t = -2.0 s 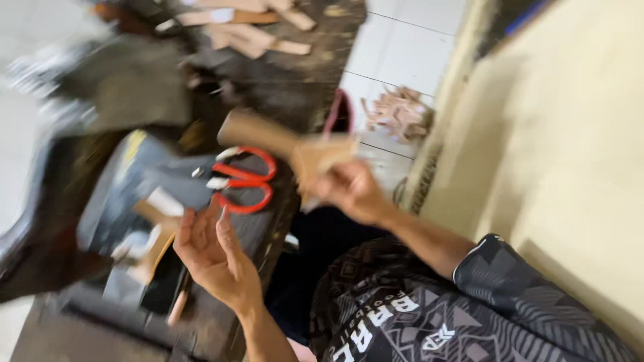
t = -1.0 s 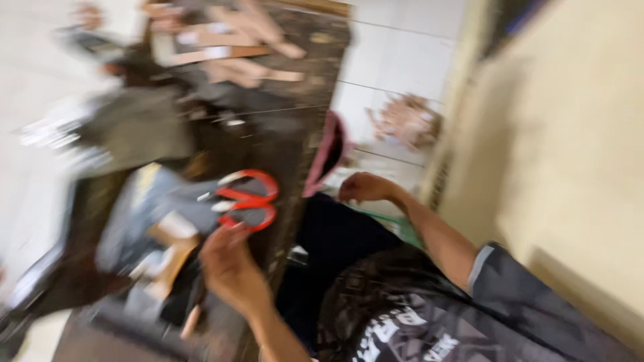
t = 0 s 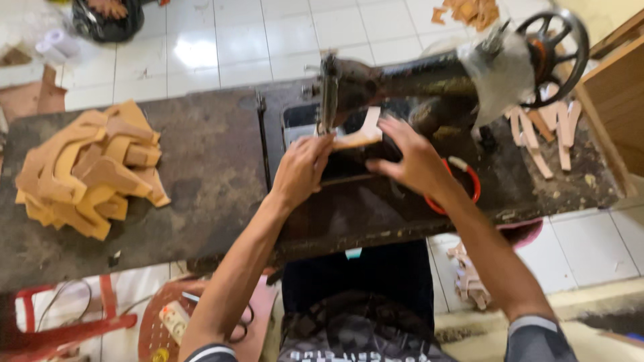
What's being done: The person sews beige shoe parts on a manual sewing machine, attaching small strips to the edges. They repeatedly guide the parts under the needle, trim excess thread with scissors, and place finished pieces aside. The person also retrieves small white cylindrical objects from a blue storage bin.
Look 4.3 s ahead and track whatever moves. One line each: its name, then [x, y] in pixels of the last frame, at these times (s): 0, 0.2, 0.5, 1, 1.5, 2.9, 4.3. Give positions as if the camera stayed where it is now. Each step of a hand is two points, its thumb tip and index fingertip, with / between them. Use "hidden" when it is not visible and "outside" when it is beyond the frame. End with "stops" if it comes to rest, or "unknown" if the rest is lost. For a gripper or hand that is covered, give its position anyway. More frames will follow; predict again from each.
curved beige shoe part with white lining: [358, 136] [354, 134] [354, 132] [354, 132] [355, 130] [345, 149] [337, 155]
left hand: [327, 151]/[331, 136] [326, 150]/[332, 133] [327, 153]/[334, 135] [329, 149]/[335, 127] [331, 146]/[333, 127] [344, 168]/[348, 148] [327, 174]/[327, 161]
right hand: [372, 164]/[381, 124] [344, 152]/[341, 137] [342, 141]/[339, 139] [342, 147]/[338, 140] [342, 144]/[342, 131] [369, 159]/[372, 144] [360, 177]/[360, 168]

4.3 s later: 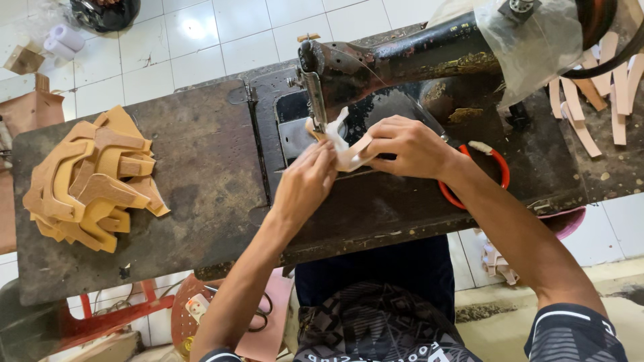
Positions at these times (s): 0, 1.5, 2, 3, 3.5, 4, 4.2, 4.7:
curved beige shoe part with white lining: [340, 147] [335, 144] [337, 140] [348, 119] [331, 127] [313, 120] [277, 108] [288, 157]
left hand: [333, 165]/[332, 151] [334, 176]/[338, 158] [324, 162]/[333, 146] [323, 149]/[318, 141] [318, 144]/[308, 119] [314, 141]/[312, 121] [312, 153]/[304, 136] [326, 157]/[315, 153]
right hand: [369, 166]/[368, 157] [364, 169]/[361, 161] [362, 162]/[354, 154] [349, 173]/[331, 163] [339, 104]/[336, 103] [341, 115]/[333, 112] [339, 117]/[356, 132] [341, 116]/[336, 121]

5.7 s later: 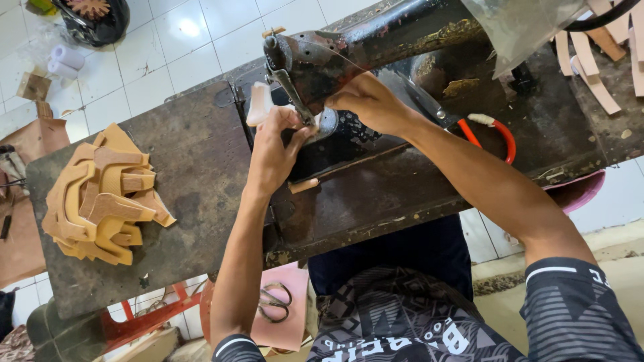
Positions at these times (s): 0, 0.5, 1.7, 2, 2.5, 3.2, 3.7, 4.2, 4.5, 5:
curved beige shoe part with white lining: [264, 109] [262, 113] [279, 135] [277, 135] [291, 151] [291, 151] [291, 151] [291, 151] [291, 151] [283, 135]
beige strip with white tip: hidden hidden hidden hidden [613, 93] [629, 65] [368, 148] [355, 177] [355, 199] [388, 185]
small white fastener tab: hidden hidden hidden hidden hidden [623, 49] [363, 129] [347, 144] [383, 118] [370, 121]
left hand: [308, 129]/[294, 120] [306, 128]/[297, 123] [317, 124]/[307, 125] [316, 124]/[306, 125] [369, 147]/[363, 143] [396, 144]/[393, 135] [365, 145]/[362, 136] [346, 158]/[346, 153] [351, 171]/[350, 171] [317, 137]/[314, 126]
right hand: [331, 104]/[323, 106] [332, 102]/[343, 115] unknown

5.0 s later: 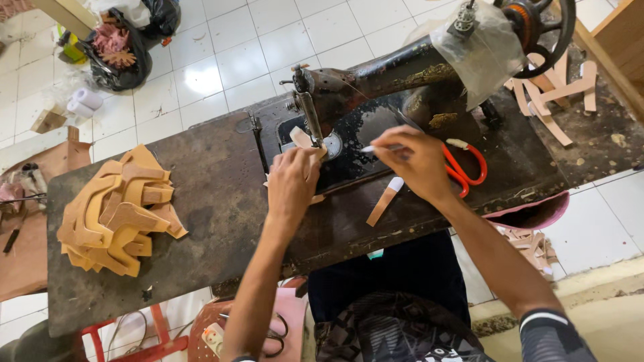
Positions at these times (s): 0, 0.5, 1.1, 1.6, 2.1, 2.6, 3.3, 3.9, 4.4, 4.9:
curved beige shoe part with white lining: [295, 156] [301, 156] [300, 157] [298, 153] [294, 148] [291, 146] [350, 179] [349, 165] [333, 149] [300, 129]
small white fastener tab: [368, 150] [333, 154] [325, 158] [323, 154] [318, 154] [316, 156] [318, 160] hidden hidden hidden
left hand: [322, 163]/[320, 153] [326, 175]/[324, 161] [325, 176]/[323, 163] [322, 178]/[325, 152] [310, 169]/[317, 157] [310, 167]/[316, 154] [332, 176]/[321, 164] [313, 165]/[299, 154] [329, 179]/[305, 165] [323, 171]/[306, 162]
right hand: [378, 148]/[376, 141] [339, 150]/[342, 146] [333, 152]/[346, 152] [559, 16]/[564, 6] [340, 124]/[330, 117] [339, 121]/[329, 95] [338, 128]/[329, 121] [336, 127]/[327, 124] [338, 129]/[330, 131] [334, 128]/[325, 125]

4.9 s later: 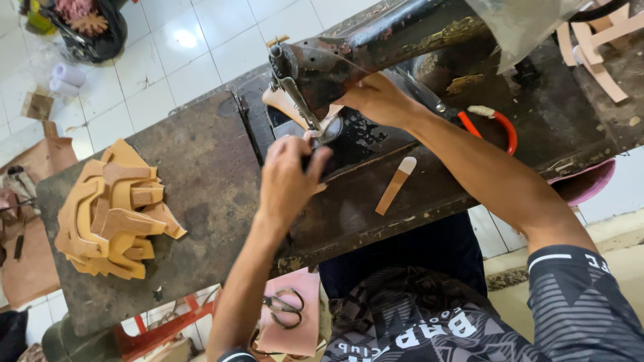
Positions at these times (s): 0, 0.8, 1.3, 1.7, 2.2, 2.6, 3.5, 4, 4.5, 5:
curved beige shoe part with white lining: [292, 107] [282, 134] [317, 152] [337, 145] [354, 137] [351, 136] [330, 186] [327, 187] [348, 201] [348, 201]
small white fastener tab: hidden hidden hidden hidden hidden hidden [294, 169] [291, 171] [328, 175] [328, 175]
left hand: [324, 149]/[304, 141] [311, 150]/[302, 132] [346, 163]/[320, 139] [368, 158]/[340, 140] [313, 140]/[300, 146] [314, 139]/[302, 145] [295, 177]/[282, 161] [293, 177]/[281, 159] [284, 137]/[275, 134] [301, 161]/[292, 156]
right hand: [332, 97]/[322, 94] [334, 94]/[322, 96] [334, 98]/[328, 104] [330, 92]/[319, 90] [338, 80]/[316, 85] [335, 87]/[320, 90] outside outside [349, 182]/[346, 150] [369, 172]/[368, 157]

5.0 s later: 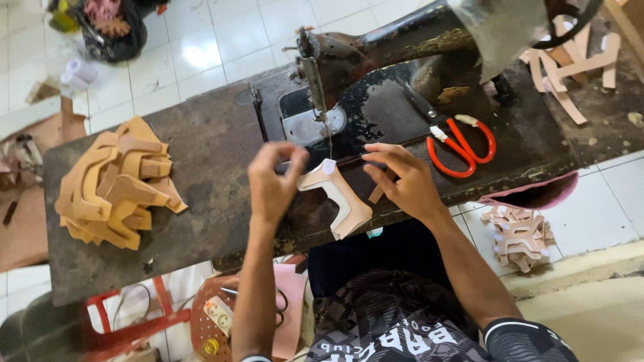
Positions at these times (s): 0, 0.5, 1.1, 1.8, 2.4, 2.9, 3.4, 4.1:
curved beige shoe part with white lining: [344, 196] [315, 186] [288, 190] [290, 191] [301, 168] stops
small white fastener tab: [328, 166] [294, 160] [279, 161] [278, 164] [293, 153] stops
left hand: [304, 153]/[296, 149] [290, 168]/[280, 163] [271, 166]/[261, 159] [270, 170]/[254, 160] [353, 176]/[344, 155] [388, 178]/[401, 153] [396, 166]/[408, 137] [401, 166]/[392, 154]
right hand: [365, 169]/[365, 156] [362, 162]/[366, 155] [345, 162]/[351, 153] [347, 170]/[353, 158] [410, 169]/[416, 153] [415, 173]/[410, 156] [466, 191]/[456, 188] [624, 110]/[607, 114]

